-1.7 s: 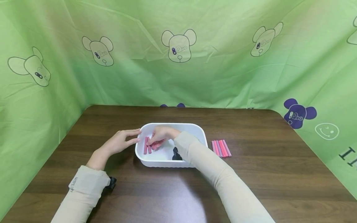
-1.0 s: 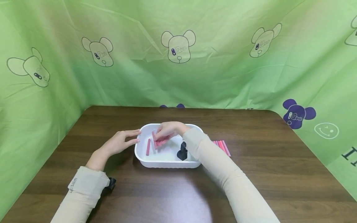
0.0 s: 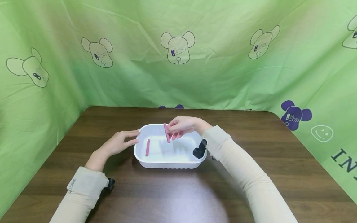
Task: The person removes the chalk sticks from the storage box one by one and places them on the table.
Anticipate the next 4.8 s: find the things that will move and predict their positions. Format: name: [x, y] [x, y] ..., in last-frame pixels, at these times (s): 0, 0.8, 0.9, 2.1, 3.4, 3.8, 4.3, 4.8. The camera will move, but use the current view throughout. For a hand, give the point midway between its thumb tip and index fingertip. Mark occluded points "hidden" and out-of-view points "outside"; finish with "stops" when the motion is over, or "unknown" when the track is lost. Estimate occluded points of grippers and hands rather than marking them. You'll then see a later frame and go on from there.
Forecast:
pink chalk stick: [167, 133] [183, 133] [185, 133] [211, 138] [227, 145] [228, 147] stops
right hand: [177, 133] [193, 133] [195, 134] [221, 139] [237, 145] [237, 147] [238, 147] [225, 133]

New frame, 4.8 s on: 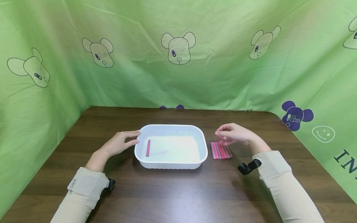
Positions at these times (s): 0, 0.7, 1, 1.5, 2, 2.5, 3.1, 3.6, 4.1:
right hand: [226, 134] [196, 127] [188, 127] [177, 132] [167, 139] [162, 144] [158, 148] [157, 149] [163, 144]

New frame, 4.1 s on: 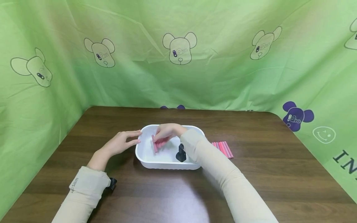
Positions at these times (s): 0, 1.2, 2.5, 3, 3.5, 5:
pink chalk stick: [155, 144] [177, 135] [201, 136] [210, 136] [222, 138] [232, 148]
right hand: [164, 144] [185, 136] [210, 136] [220, 136] [230, 137] [241, 147]

